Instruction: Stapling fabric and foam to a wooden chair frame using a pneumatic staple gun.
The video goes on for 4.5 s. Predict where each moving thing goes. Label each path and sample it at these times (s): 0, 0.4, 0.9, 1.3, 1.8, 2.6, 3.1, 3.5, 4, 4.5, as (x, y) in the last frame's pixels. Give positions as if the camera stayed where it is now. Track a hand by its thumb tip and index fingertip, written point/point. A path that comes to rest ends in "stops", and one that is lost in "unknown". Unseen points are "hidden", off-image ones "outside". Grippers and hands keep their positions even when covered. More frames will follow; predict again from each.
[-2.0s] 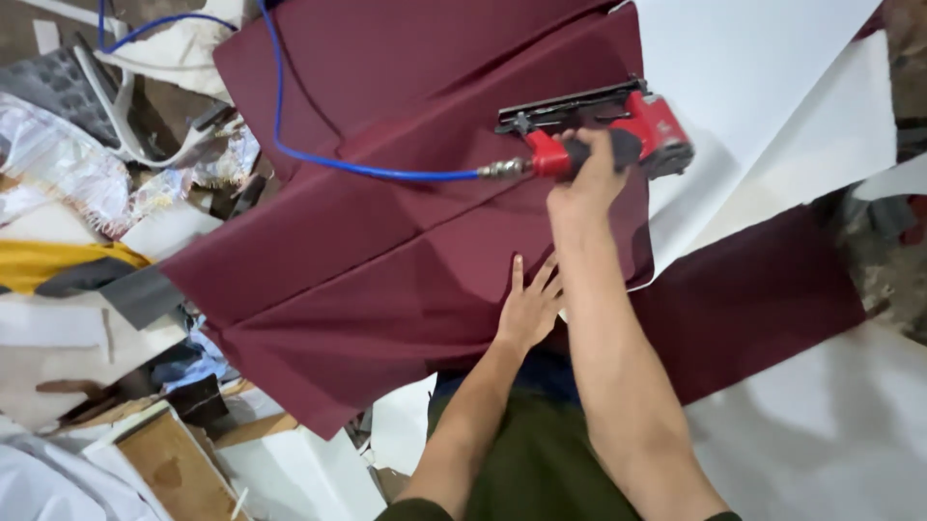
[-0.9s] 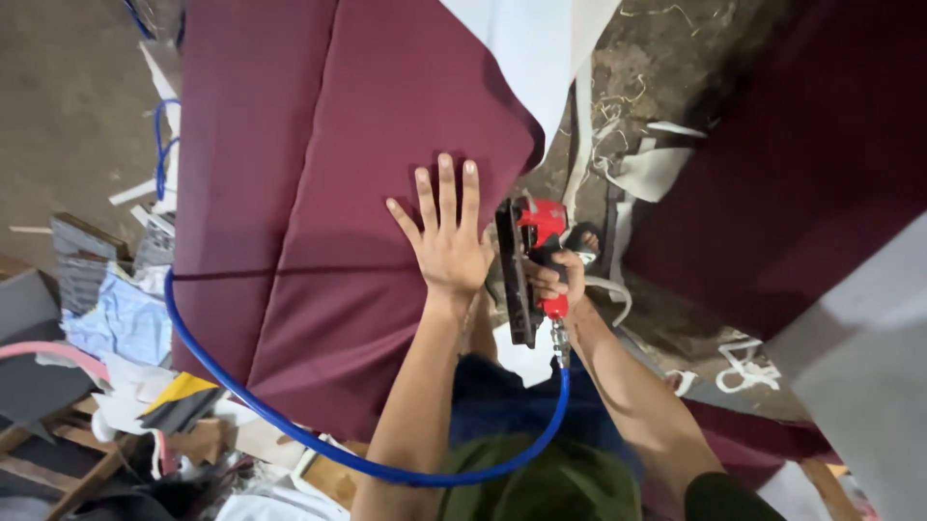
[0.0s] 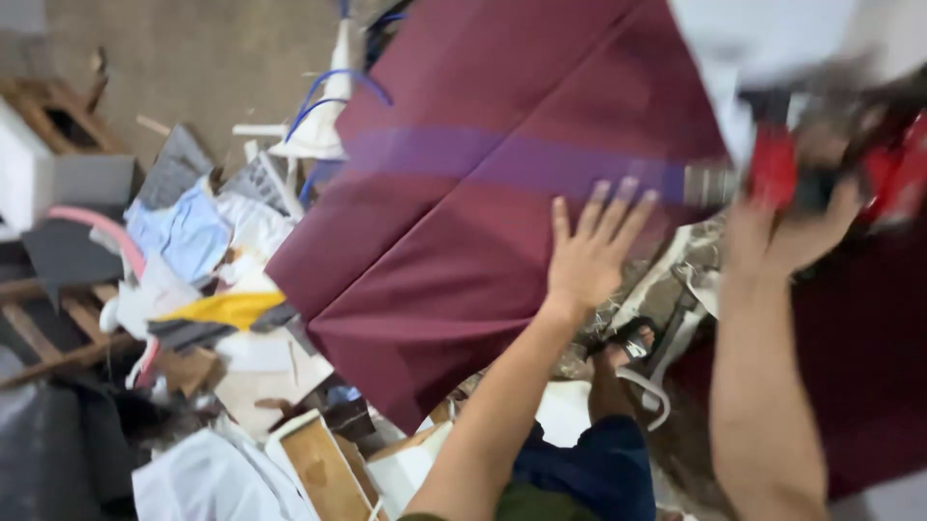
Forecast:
red pneumatic staple gun with blue hose: (829, 162) (612, 155) (612, 155) (612, 155) (612, 155) (612, 155) (612, 155) (612, 155) (694, 138) (490, 488)
maroon upholstery fabric with white backing: (500, 210) (449, 228) (430, 276) (421, 292) (437, 274) (420, 265) (478, 233) (459, 224) (469, 213) (444, 230)
left hand: (618, 245)/(645, 190) (561, 344)/(551, 307) (410, 410)/(424, 412) (408, 419)/(416, 430) (401, 413)/(405, 406) (371, 370)/(349, 324) (401, 400)/(393, 361) (392, 399)/(397, 359) (390, 397)/(391, 360) (381, 396)/(381, 367)
right hand: (832, 176)/(821, 155) (747, 151)/(721, 154) (439, 391)/(450, 378) (439, 399)/(451, 381) (465, 396)/(461, 387) (418, 380)/(423, 353) (454, 368)/(455, 353) (733, 149)/(721, 179) (740, 88)/(759, 102) (619, 442)/(603, 436)

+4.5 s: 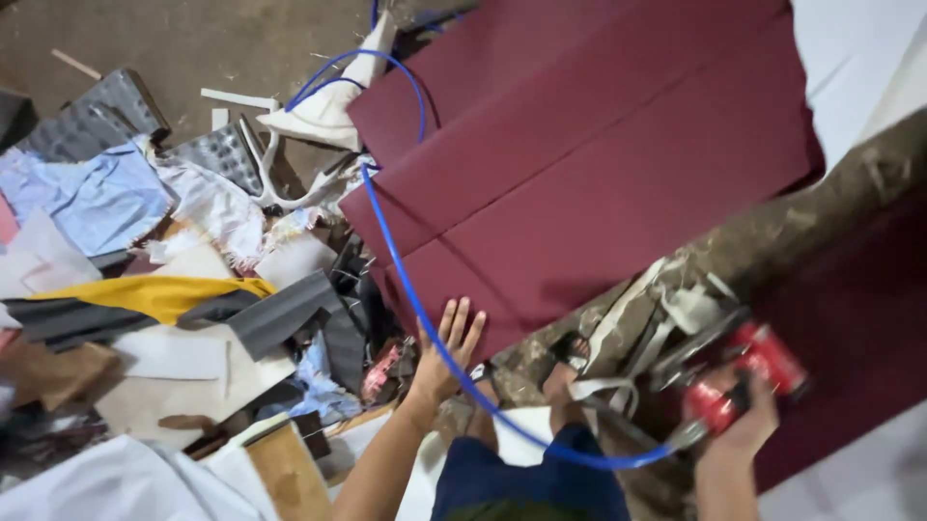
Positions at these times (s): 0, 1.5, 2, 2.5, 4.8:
red pneumatic staple gun with blue hose: (731, 373) (500, 419) (627, 358) (531, 148) (516, 172)
maroon upholstery fabric with white backing: (579, 174) (570, 229) (606, 176) (651, 111) (651, 111)
left hand: (464, 351)/(479, 313) (450, 370)/(501, 338) unknown
right hand: (754, 371)/(735, 368) (506, 424)/(506, 436) (631, 354)/(621, 360) (533, 154)/(532, 141) unknown

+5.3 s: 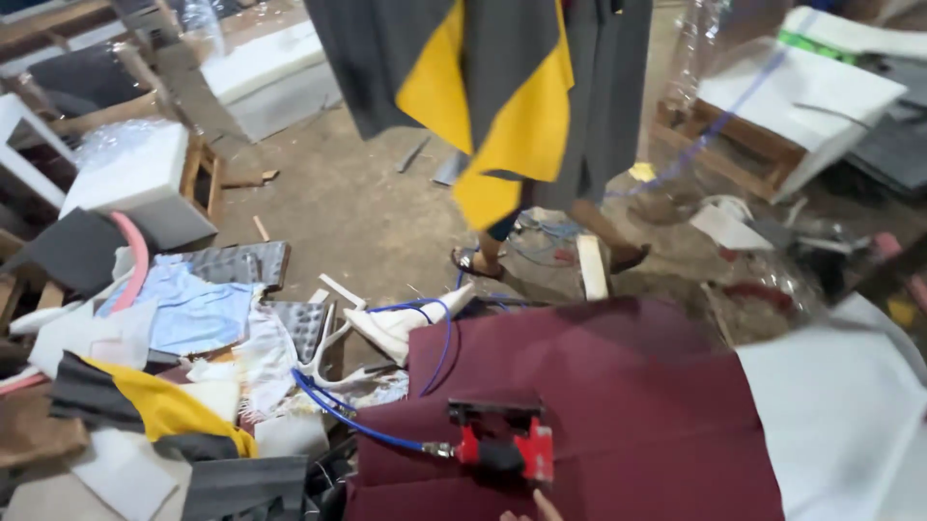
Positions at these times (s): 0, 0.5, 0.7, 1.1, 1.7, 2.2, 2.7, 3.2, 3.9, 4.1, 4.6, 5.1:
red pneumatic staple gun with blue hose: (501, 441) (511, 443) (533, 452) outside outside outside outside outside outside outside outside outside
maroon upholstery fabric with white backing: (594, 441) (594, 441) (594, 441) (584, 486) (584, 503) (578, 486) (528, 480) (504, 472) (480, 451) (501, 445) (542, 450) (593, 435)

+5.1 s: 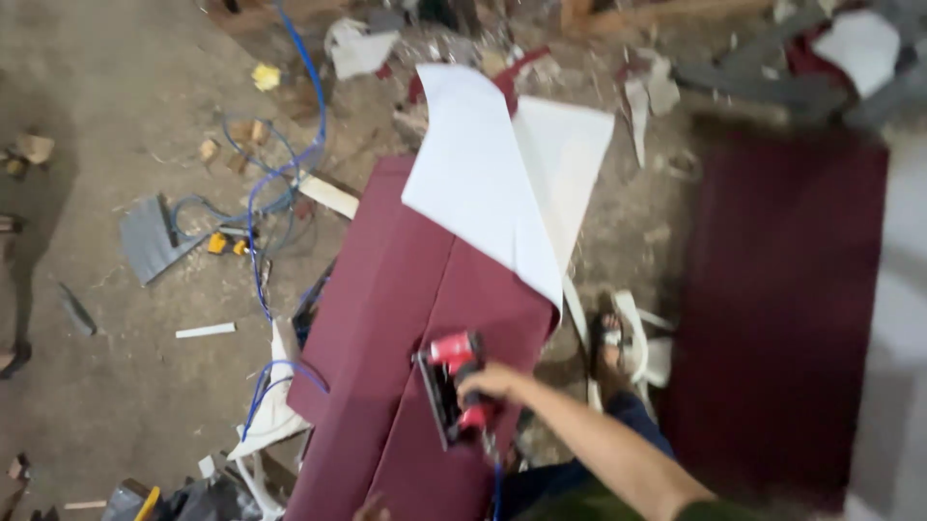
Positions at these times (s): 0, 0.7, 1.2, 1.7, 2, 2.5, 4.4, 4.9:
red pneumatic staple gun with blue hose: (456, 385) (451, 345) (451, 345) (451, 345) (451, 345) (451, 345) (451, 345) (476, 311)
maroon upholstery fabric with white backing: (442, 318) (442, 318) (446, 313) (501, 266) (509, 292) (488, 308) (454, 260) (462, 270)
left hand: (360, 502)/(348, 487) (497, 169)/(496, 191) (471, 172)/(451, 193) (627, 81)/(625, 76) (525, 64)/(505, 53) (603, 83)/(572, 66) (619, 115)/(613, 111) (621, 117)/(618, 113)
right hand: (463, 386)/(458, 382) (713, 223)/(705, 222) (613, 263)/(610, 258) (630, 152)/(631, 156) (645, 128)/(634, 155) (624, 162)/(626, 177) (469, 448)/(459, 427) unknown

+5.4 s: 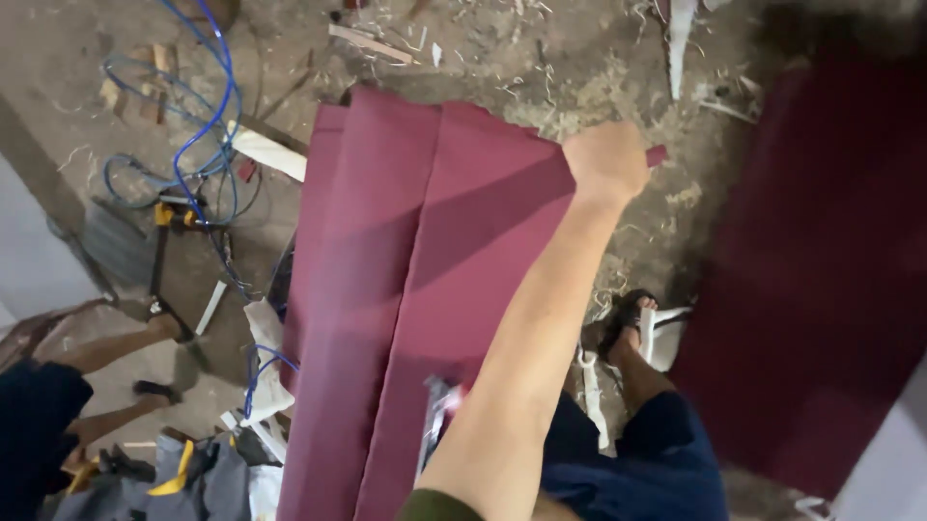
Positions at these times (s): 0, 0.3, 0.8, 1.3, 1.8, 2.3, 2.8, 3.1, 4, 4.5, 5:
red pneumatic staple gun with blue hose: (442, 408) (669, 394) (740, 232) (722, 216) (751, 257) (798, 364) (674, 348) (634, 346) (655, 301) (618, 298) (677, 383)
maroon upholstery fabric with white backing: (427, 289) (419, 289) (481, 197) (508, 187) (570, 174) (510, 189) (458, 204) (450, 193) (653, 199) (652, 164) (508, 222)
left hand: (633, 162)/(628, 158) (667, 154)/(620, 155) (615, 156)/(607, 141) (622, 145)/(603, 132) (678, 138)/(676, 110) (570, 316)/(568, 287) (520, 293)/(519, 286) (508, 282)/(496, 282) (639, 229)/(687, 147) (642, 193)/(679, 141) (520, 319)/(491, 272)
right hand: (522, 507)/(506, 483) (674, 405)/(652, 391) (693, 265)/(666, 259) (670, 248)/(637, 240) (684, 282)/(681, 287) (702, 380)/(695, 382) (615, 374)/(604, 383) (584, 368)/(577, 379) (621, 316)/(592, 314) (594, 308)/(572, 314) (644, 374)/(617, 380)

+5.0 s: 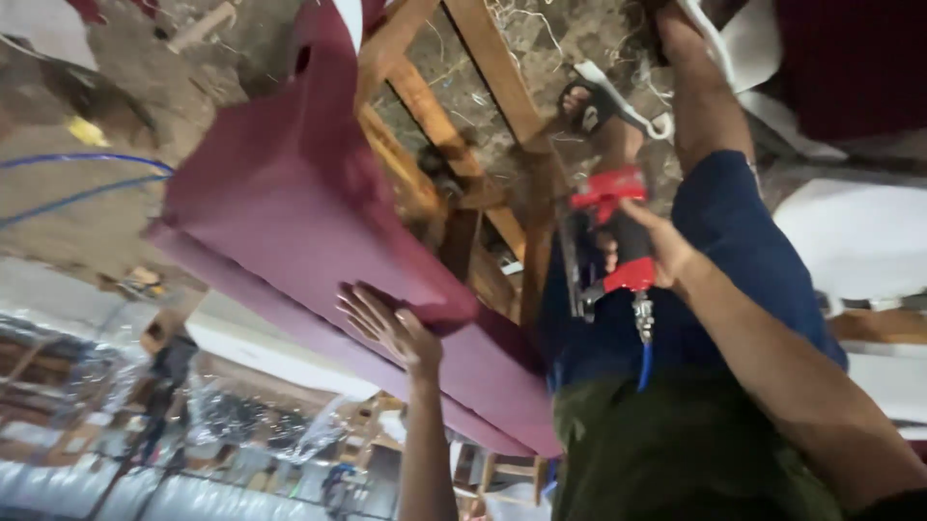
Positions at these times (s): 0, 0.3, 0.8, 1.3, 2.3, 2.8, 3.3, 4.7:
red pneumatic staple gun with blue hose: (608, 234) (690, 230) (598, 323) (565, 309) (569, 272) (534, 271) (505, 254) (585, 333)
maroon upholstery fabric with white backing: (319, 232) (323, 267) (342, 286) (334, 277) (323, 262) (314, 246) (323, 249) (345, 306)
left hand: (398, 301)/(349, 280) (458, 341)/(412, 330) (515, 321)/(465, 322) (507, 314)/(457, 324) (483, 288)/(434, 279) (482, 293)/(429, 279) (488, 284)/(413, 297) (560, 356)/(495, 370)
right hand: (622, 195)/(595, 220) (724, 210)/(681, 225) (614, 282)/(592, 319) (573, 276)/(561, 311) (581, 233)/(554, 284) (533, 234)/(523, 284) (512, 212)/(503, 268) (583, 309)/(581, 339)

